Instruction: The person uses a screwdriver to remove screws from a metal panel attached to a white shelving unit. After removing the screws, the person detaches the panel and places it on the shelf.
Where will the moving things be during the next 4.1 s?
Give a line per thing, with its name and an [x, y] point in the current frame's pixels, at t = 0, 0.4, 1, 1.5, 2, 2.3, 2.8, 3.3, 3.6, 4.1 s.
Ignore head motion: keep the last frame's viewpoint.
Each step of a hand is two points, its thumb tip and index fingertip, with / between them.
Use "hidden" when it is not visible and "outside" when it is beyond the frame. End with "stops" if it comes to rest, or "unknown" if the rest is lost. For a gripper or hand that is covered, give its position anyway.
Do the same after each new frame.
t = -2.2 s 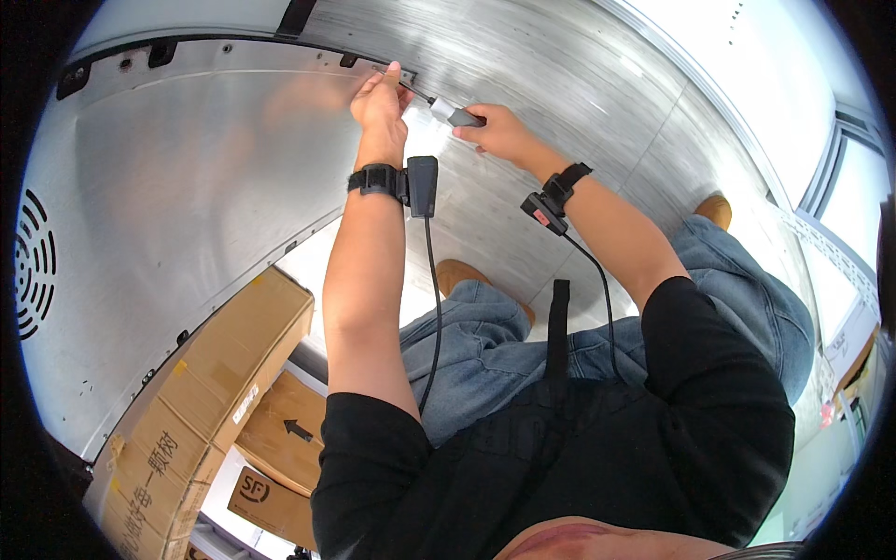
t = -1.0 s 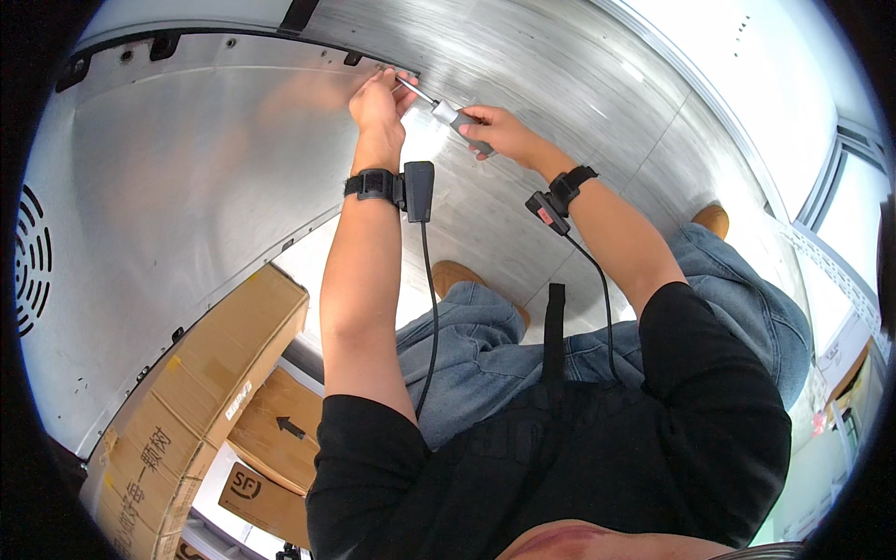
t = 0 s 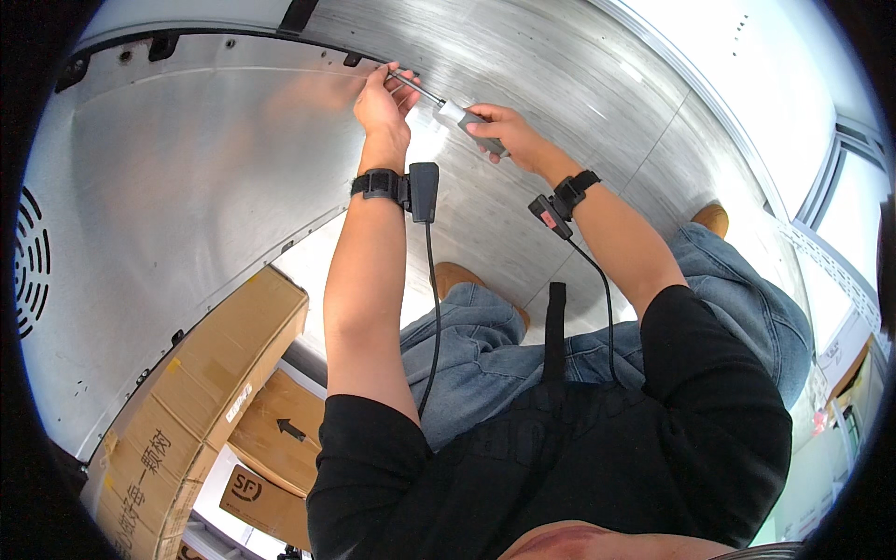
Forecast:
gray and white screwdriver: [452, 113] [483, 107] [638, 117] [658, 139] [653, 144] [650, 147] [583, 132] [498, 130] [484, 130] [483, 128]
small metal screw: [389, 73] [421, 57] [623, 38] [687, 61] [683, 58] [681, 61] hidden hidden hidden hidden
left hand: [382, 69]/[397, 65] [414, 53]/[429, 49] [623, 33]/[629, 37] [689, 60]/[687, 57] [680, 59]/[681, 55] [677, 63]/[681, 57] [551, 56]/[558, 57] [445, 90]/[450, 82] [434, 90]/[441, 86] [437, 89]/[442, 86]
right hand: [467, 127]/[459, 120] [498, 121]/[486, 114] [645, 140]/[633, 124] [659, 160]/[652, 145] [655, 163]/[646, 149] [650, 167]/[642, 154] [588, 155]/[581, 143] [530, 152]/[523, 147] [518, 149]/[510, 145] [516, 147]/[506, 145]

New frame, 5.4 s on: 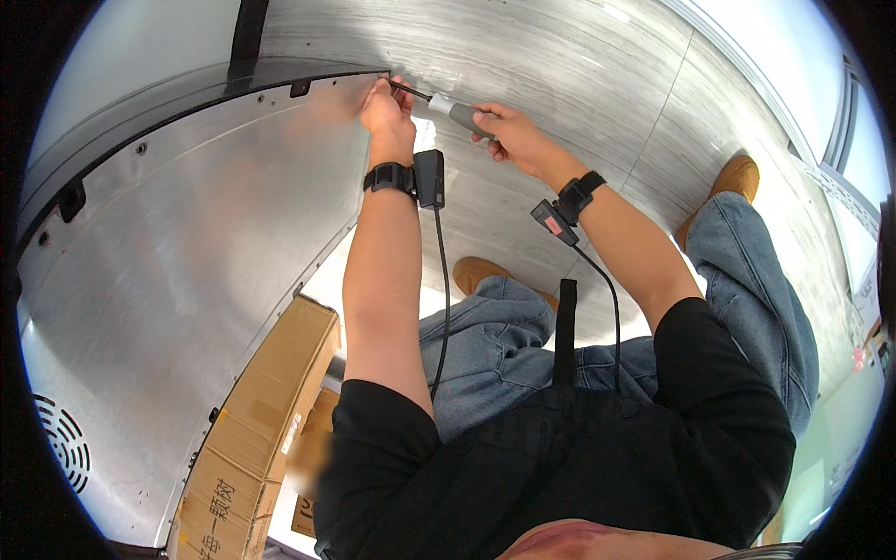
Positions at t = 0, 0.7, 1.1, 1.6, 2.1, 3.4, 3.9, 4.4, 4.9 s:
left hand: [380, 81]/[388, 75] [395, 81]/[392, 82] [400, 80]/[397, 85] [401, 81]/[394, 87] [402, 77]/[394, 84] [386, 79]/[393, 79] stops
right hand: [477, 115]/[471, 116] [475, 131]/[472, 110] [473, 137]/[477, 113] [477, 139]/[474, 114] [468, 143]/[466, 119] [466, 135]/[470, 121] [464, 144]/[473, 124] [462, 128]/[467, 119] [465, 136]/[467, 111]

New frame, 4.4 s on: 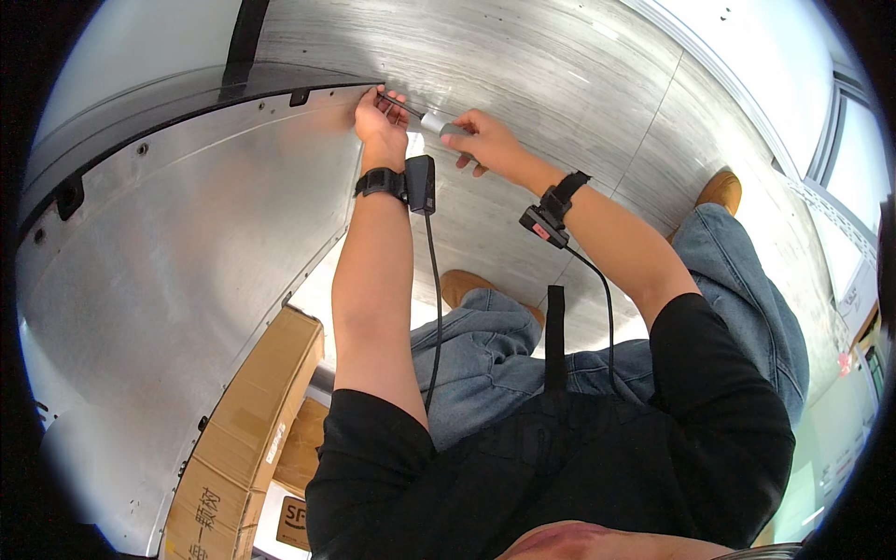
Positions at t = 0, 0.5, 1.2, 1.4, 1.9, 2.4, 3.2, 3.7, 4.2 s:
gray and white screwdriver: [431, 122] [435, 121] [572, 96] [620, 99] [666, 111] [659, 106] [551, 124] [432, 320] [309, 477]
small metal screw: hidden [377, 89] [546, 23] [632, 27] [695, 29] [681, 33] [798, 162] stops
left hand: [371, 91]/[382, 87] [374, 91]/[381, 84] [512, 20]/[518, 19] [586, 11]/[589, 14] [673, 24]/[669, 19] [668, 32]/[664, 24] [480, 41]/[497, 42] [244, 281]/[267, 237] [134, 425]/[122, 383]
right hand: [446, 138]/[451, 129] [448, 146]/[451, 121] [583, 120]/[573, 110] [626, 124]/[617, 113] [664, 129]/[660, 119] [656, 126]/[652, 115] [588, 167]/[560, 144] [516, 374]/[450, 303] [391, 536]/[332, 477]

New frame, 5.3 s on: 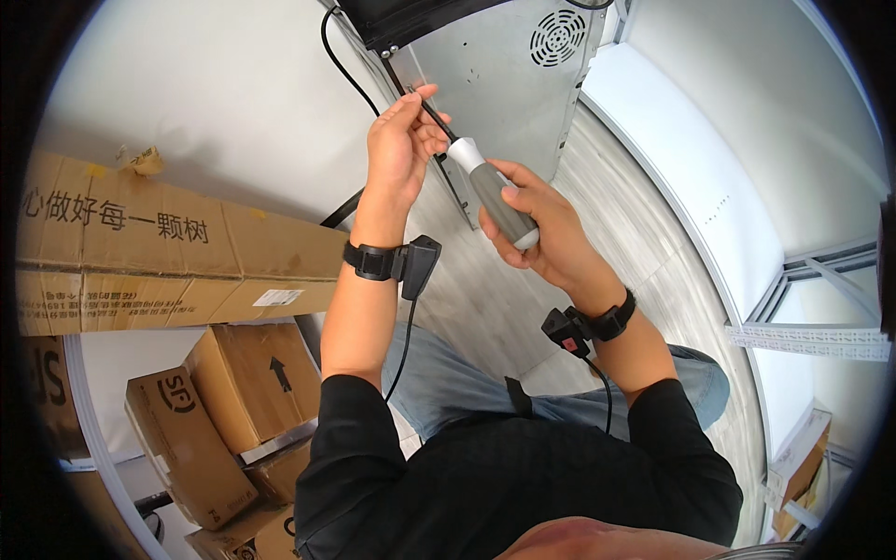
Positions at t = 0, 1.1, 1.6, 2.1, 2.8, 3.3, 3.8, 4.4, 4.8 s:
gray and white screwdriver: [470, 160] [476, 161] [474, 169] [476, 169] [479, 170] [480, 172] [477, 173] [473, 176] [532, 181]
small metal screw: [410, 88] [410, 88] [410, 88] [410, 88] [410, 88] [410, 88] [410, 88] [419, 88] [467, 116]
left hand: [412, 96]/[435, 90] [434, 93]/[445, 102] [432, 94]/[447, 100] [434, 90]/[452, 96] [436, 89]/[454, 93] [438, 90]/[451, 94] [431, 92]/[448, 91] [420, 87]/[443, 90] [459, 110]/[472, 106]
right hand: [509, 188]/[480, 171] [493, 210]/[503, 172] [490, 200]/[492, 178] [502, 194]/[481, 187] [499, 196]/[487, 184] [509, 194]/[484, 193] [506, 201]/[483, 193] [488, 220]/[489, 190] [558, 205]/[541, 196]

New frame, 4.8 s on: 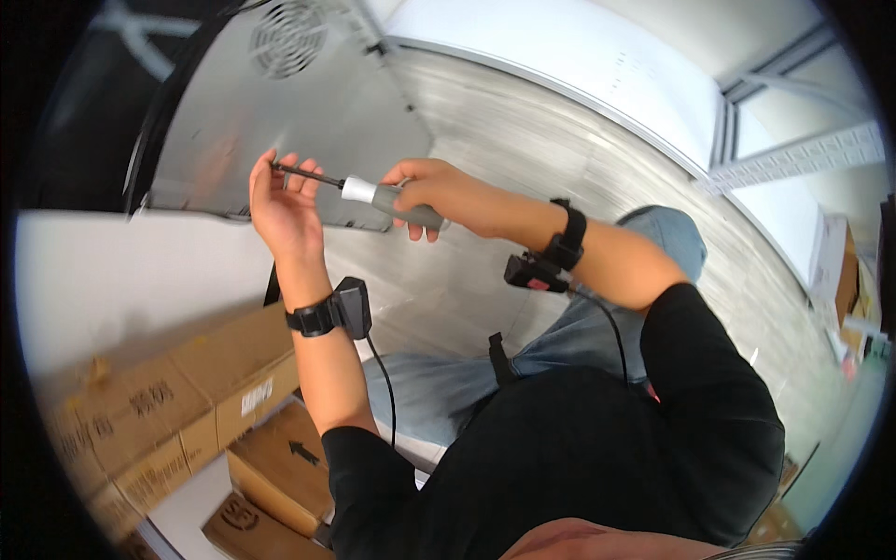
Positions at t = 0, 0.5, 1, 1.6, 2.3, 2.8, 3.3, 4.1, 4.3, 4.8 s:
gray and white screwdriver: [360, 190] [555, 55] [601, 59] [608, 91] [600, 63] [577, 77] [525, 139] [509, 140] [503, 144] [495, 149]
small metal screw: [273, 164] [509, 32] [573, 24] [587, 32] [689, 53] stops
left hand: [260, 166]/[272, 150] [468, 43]/[474, 43] [549, 29]/[551, 31] [576, 40]/[574, 38] [574, 22]/[579, 25] [521, 32]/[520, 28] [426, 94]/[438, 82] [411, 90]/[424, 73] [418, 87]/[429, 77] [436, 81]/[431, 83]
right hand: [398, 199]/[384, 194] [571, 63]/[566, 71] [613, 65]/[611, 72] [614, 98]/[611, 104] [614, 68]/[609, 73] [612, 91]/[591, 88] [574, 153]/[548, 151] [567, 153]/[537, 162] [561, 159]/[530, 167] [535, 200]/[506, 164]

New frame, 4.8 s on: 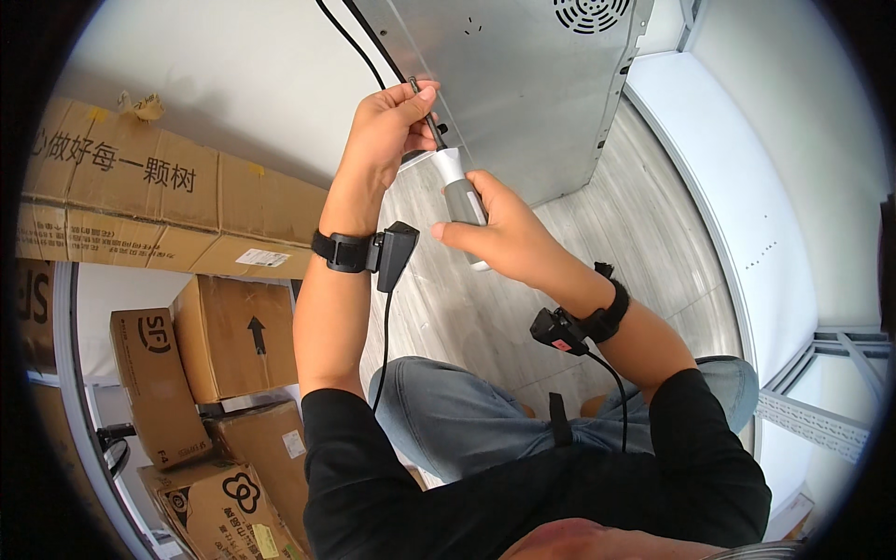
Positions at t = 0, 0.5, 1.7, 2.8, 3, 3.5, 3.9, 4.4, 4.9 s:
gray and white screwdriver: [451, 171] [450, 172] [455, 175] [457, 175] [461, 175] [506, 183] [628, 176] [693, 192] [734, 265]
small metal screw: [413, 78] [413, 78] [413, 78] [413, 78] [414, 82] [465, 88] [636, 108] [719, 140] [755, 195]
left hand: [431, 88]/[438, 90] [436, 92]/[441, 97] [431, 96]/[435, 94] [430, 88]/[432, 101] [431, 89]/[432, 98] [456, 82]/[466, 87] [617, 99]/[618, 100] [705, 133]/[705, 135] [748, 197]/[745, 197]
right hand: [443, 230]/[460, 192] [453, 229]/[460, 180] [468, 229]/[454, 203] [453, 239]/[472, 209] [457, 238]/[477, 207] [515, 230]/[517, 205] [643, 212]/[640, 195] [693, 206]/[694, 208] [727, 271]/[722, 278]

